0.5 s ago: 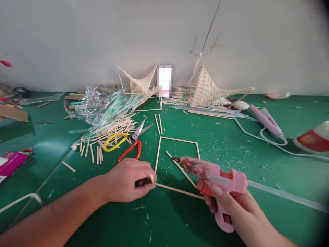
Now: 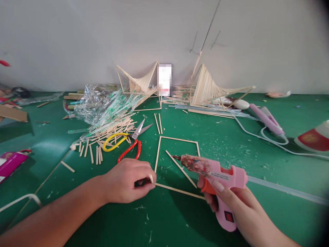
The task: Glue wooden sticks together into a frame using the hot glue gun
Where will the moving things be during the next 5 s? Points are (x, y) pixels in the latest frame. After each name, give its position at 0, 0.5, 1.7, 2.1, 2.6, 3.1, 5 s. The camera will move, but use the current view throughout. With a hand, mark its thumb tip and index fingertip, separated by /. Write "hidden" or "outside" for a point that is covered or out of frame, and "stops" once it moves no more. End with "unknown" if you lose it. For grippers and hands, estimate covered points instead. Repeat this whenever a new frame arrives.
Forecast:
short wooden stick: (152, 179) (151, 181) (152, 186) (152, 183) (152, 182) (152, 181) (154, 185)

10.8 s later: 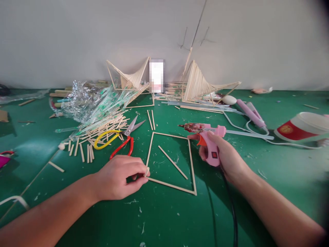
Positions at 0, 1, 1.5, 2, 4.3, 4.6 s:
pink hot glue gun: (210, 136) (219, 141) (218, 144) (218, 143) (213, 145) (213, 145)
square wooden stick frame: (171, 161) (171, 166) (172, 166) (172, 166) (169, 170) (169, 170)
short wooden stick: (148, 172) (144, 149) (138, 144) (140, 144) (138, 143) (134, 143)
left hand: (146, 176)/(148, 179) (140, 160)/(142, 161) (138, 153)/(140, 152) (137, 154)/(140, 150) (139, 150)/(140, 150) (136, 150)/(138, 151)
right hand: (207, 130)/(191, 137) (214, 135)/(206, 146) (210, 142)/(206, 159) (210, 141)/(208, 158) (207, 145)/(198, 155) (208, 145)/(200, 156)

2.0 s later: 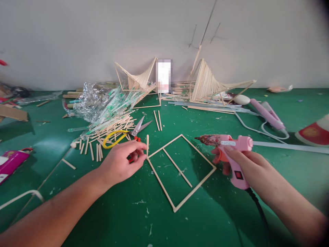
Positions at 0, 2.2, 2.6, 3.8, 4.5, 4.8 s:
pink hot glue gun: (230, 146) (225, 148) (225, 149) (226, 150) (225, 152) (224, 154)
square wooden stick frame: (180, 168) (177, 173) (177, 172) (175, 171) (174, 167) (173, 164)
short wooden stick: (148, 145) (145, 144) (141, 143) (138, 138) (144, 139) (147, 132)
left hand: (144, 155)/(147, 152) (146, 151)/(147, 151) (143, 151)/(145, 152) (143, 148)/(146, 145) (145, 148)/(148, 146) (145, 149)/(149, 135)
right hand: (221, 144)/(218, 162) (219, 148)/(208, 158) (220, 148)/(209, 160) (218, 149)/(207, 161) (217, 153)/(208, 161) (216, 154)/(205, 162)

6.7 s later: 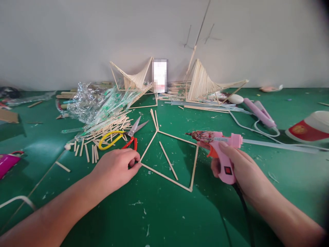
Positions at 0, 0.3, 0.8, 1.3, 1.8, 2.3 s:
pink hot glue gun: (220, 144) (221, 146) (221, 146) (227, 145) (229, 147) (230, 147)
square wooden stick frame: (172, 158) (172, 158) (172, 158) (173, 157) (179, 162) (179, 162)
long wooden stick: (169, 161) (169, 161) (169, 161) (169, 161) (174, 168) (180, 162)
left hand: (138, 163)/(136, 166) (137, 161)/(138, 164) (139, 161)/(141, 159) (152, 162)/(156, 159) (156, 159)/(168, 158) (166, 157)/(166, 160)
right hand: (217, 140)/(203, 153) (217, 143)/(215, 169) (215, 143)/(216, 170) (222, 142)/(209, 154) (224, 144)/(209, 159) (227, 144)/(208, 156)

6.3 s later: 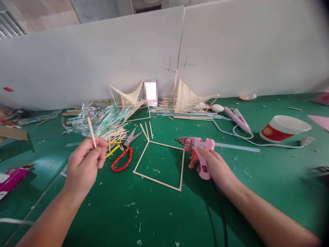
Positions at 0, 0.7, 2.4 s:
long wooden stick: (93, 134) (139, 172) (143, 162)
left hand: (103, 147)/(108, 144) (131, 170)/(136, 171) (145, 166)/(151, 161)
right hand: (197, 145)/(187, 151) (195, 146)/(192, 160) unknown

